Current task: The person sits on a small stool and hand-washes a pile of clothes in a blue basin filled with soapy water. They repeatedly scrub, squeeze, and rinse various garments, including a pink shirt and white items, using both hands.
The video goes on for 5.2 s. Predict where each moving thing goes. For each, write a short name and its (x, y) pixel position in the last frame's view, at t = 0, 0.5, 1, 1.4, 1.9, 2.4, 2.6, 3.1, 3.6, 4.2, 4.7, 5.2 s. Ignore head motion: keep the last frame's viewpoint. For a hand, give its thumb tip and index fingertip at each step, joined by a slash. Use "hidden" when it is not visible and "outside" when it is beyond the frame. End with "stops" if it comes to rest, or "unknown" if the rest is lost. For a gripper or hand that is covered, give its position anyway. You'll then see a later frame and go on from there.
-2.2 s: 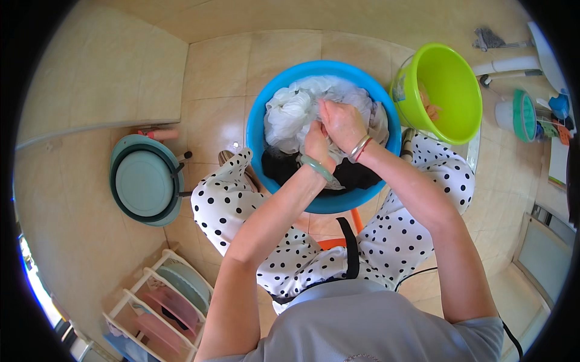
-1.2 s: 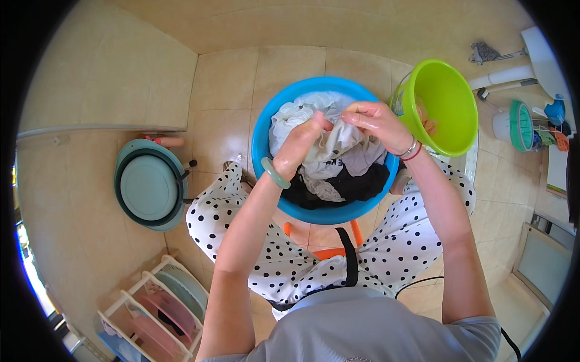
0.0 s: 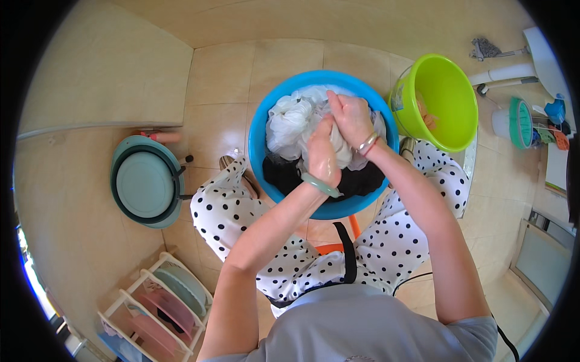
white garment with black print: (341, 148) (336, 160) (331, 164) (332, 162) (324, 139) (320, 141) (328, 145) (314, 128) (320, 123) (325, 139) (321, 135) (329, 155)
left hand: (325, 117)/(338, 114) (325, 133)/(334, 133) (320, 128)/(333, 126) (318, 134)/(330, 132) (302, 125)/(319, 121) (277, 103)/(309, 113) (320, 119)/(326, 127) (263, 103)/(274, 99) (282, 96)/(321, 92) (303, 127)/(310, 129) (299, 128)/(306, 135) (316, 128)/(330, 129)
right hand: (328, 97)/(334, 110) (322, 114)/(325, 118) (314, 123)/(320, 132) (314, 123)/(322, 130) (293, 146)/(300, 145) (341, 108)/(337, 116) (335, 117)/(331, 118) (349, 123)/(347, 105) (309, 155)/(317, 143) (296, 157)/(304, 157) (292, 140)/(300, 146) (313, 129)/(321, 133)

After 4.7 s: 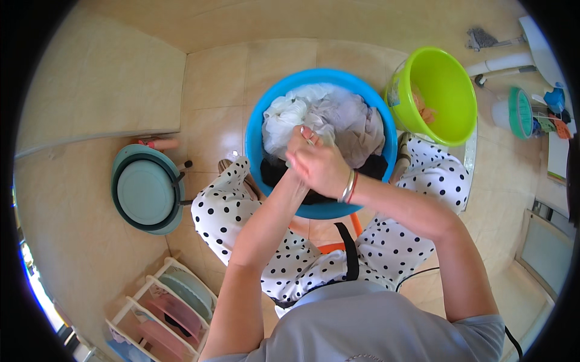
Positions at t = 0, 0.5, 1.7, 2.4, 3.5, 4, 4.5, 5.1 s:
white garment with black print: (323, 133) (332, 153) (331, 132) (342, 156) (332, 136) (321, 132) (329, 133) (335, 133)
left hand: (301, 126)/(309, 133) (319, 126)/(332, 127) (301, 100)/(324, 106) (326, 131)/(340, 130) (307, 114)/(306, 111) (292, 107)/(307, 109) (307, 113)/(313, 114) (318, 120)/(319, 118)
right hand: (293, 139)/(302, 145) (315, 127)/(323, 131) (310, 167)/(309, 156) (329, 114)/(332, 121) (341, 113)/(331, 102) (347, 111)/(344, 115) (348, 109)/(344, 110) (352, 96)/(348, 103)

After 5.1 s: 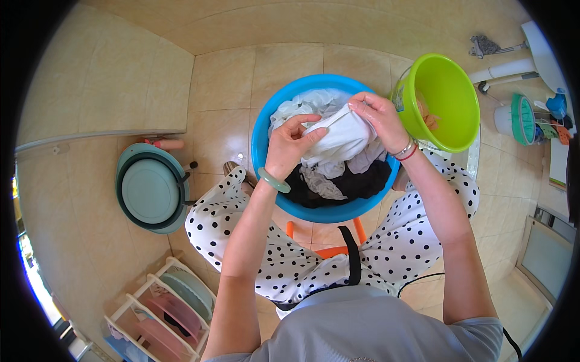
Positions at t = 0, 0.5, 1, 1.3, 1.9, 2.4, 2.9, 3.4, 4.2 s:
white garment with black print: (335, 140) (332, 142) (344, 163) (334, 141) (341, 165) (325, 138) (324, 142) (330, 146) (320, 137)
left hand: (319, 127)/(320, 126) (304, 128)/(323, 120) (330, 131)/(342, 126) (316, 140)/(327, 131) (330, 139)/(339, 143) (322, 136)/(334, 133) (277, 116)/(309, 116) (314, 117)/(327, 126) (269, 107)/(284, 105)
right hand: (352, 103)/(348, 110) (300, 164)/(304, 153) (324, 114)/(331, 120) (300, 157)/(310, 153) (326, 121)/(332, 121) (306, 140)/(312, 142) (339, 119)/(335, 122) (345, 113)/(344, 125) (354, 109)/(345, 113)

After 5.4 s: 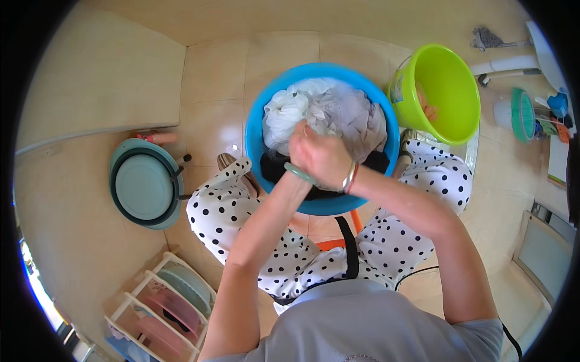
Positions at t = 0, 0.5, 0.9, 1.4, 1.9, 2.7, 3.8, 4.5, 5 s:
white garment with black print: (322, 129) (342, 154) (330, 129) (342, 145) (331, 159) (325, 154) (332, 154) (329, 135) (327, 156)
left hand: (312, 128)/(324, 123) (328, 129)/(336, 126) (305, 117)/(319, 117) (325, 122)/(333, 124) (314, 120)/(313, 123) (316, 122)/(327, 124) (316, 124)/(315, 128) (312, 129)/(320, 128) (321, 129)/(329, 130)
right hand: (302, 139)/(310, 141) (326, 111)/(331, 118) (304, 139)/(308, 139) (331, 106)/(335, 115) (327, 114)/(329, 117) (315, 119)/(320, 127) (332, 117)/(328, 111) (308, 134)/(314, 140) (315, 120)/(321, 127)

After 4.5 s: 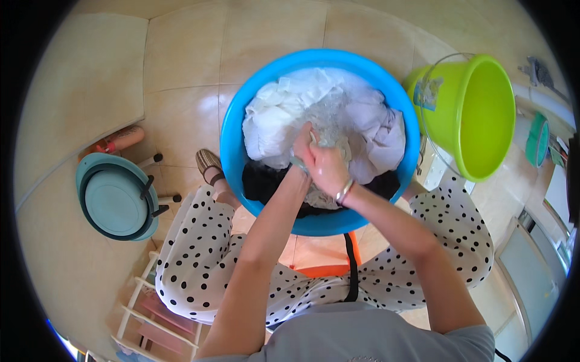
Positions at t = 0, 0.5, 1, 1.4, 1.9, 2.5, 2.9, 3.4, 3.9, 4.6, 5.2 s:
white garment with black print: (332, 142) (326, 167) (329, 159) (337, 159) (334, 145) (330, 142) (331, 145) (334, 147) (329, 154) (334, 142) (336, 162)
left hand: (309, 127)/(319, 125) (320, 128)/(330, 129) (309, 117)/(308, 118) (324, 128)/(339, 126) (318, 111)/(327, 110) (312, 118)/(323, 116) (311, 127)/(324, 128) (310, 132)/(322, 128) (313, 113)/(311, 111) (314, 123)/(320, 132) (323, 125)/(331, 129)
right hand: (306, 146)/(312, 152) (315, 123)/(322, 131) (328, 118)/(328, 117) (326, 109)/(330, 119) (339, 98)/(340, 103) (306, 148)/(313, 153) (307, 148)/(312, 151) (303, 148)/(310, 150) (336, 116)/(337, 112) (306, 147)/(311, 150) (324, 119)/(329, 121)

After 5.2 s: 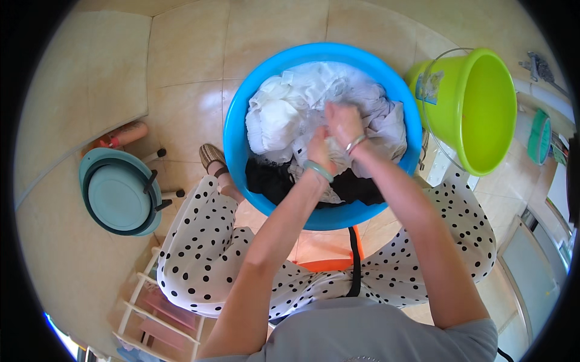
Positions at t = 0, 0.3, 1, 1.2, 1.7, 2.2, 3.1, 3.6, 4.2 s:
white garment with black print: (336, 158) (327, 148) (324, 172) (331, 171) (338, 163) (341, 166) (327, 184) (365, 220) (384, 239)
left hand: (322, 121)/(331, 125) (299, 108)/(306, 106) (317, 123)/(330, 121) (318, 130)/(325, 136) (324, 133)/(331, 137) (333, 140)/(346, 136) (333, 164)/(334, 180) (260, 186)/(319, 171) (384, 242)/(365, 199)
right hand: (323, 115)/(328, 117) (333, 105)/(335, 105) (317, 129)/(321, 132) (320, 129)/(325, 131) (324, 127)/(332, 130) (334, 122)/(339, 129) (343, 164)/(346, 162) (458, 198)/(445, 195) (409, 226)/(400, 217)

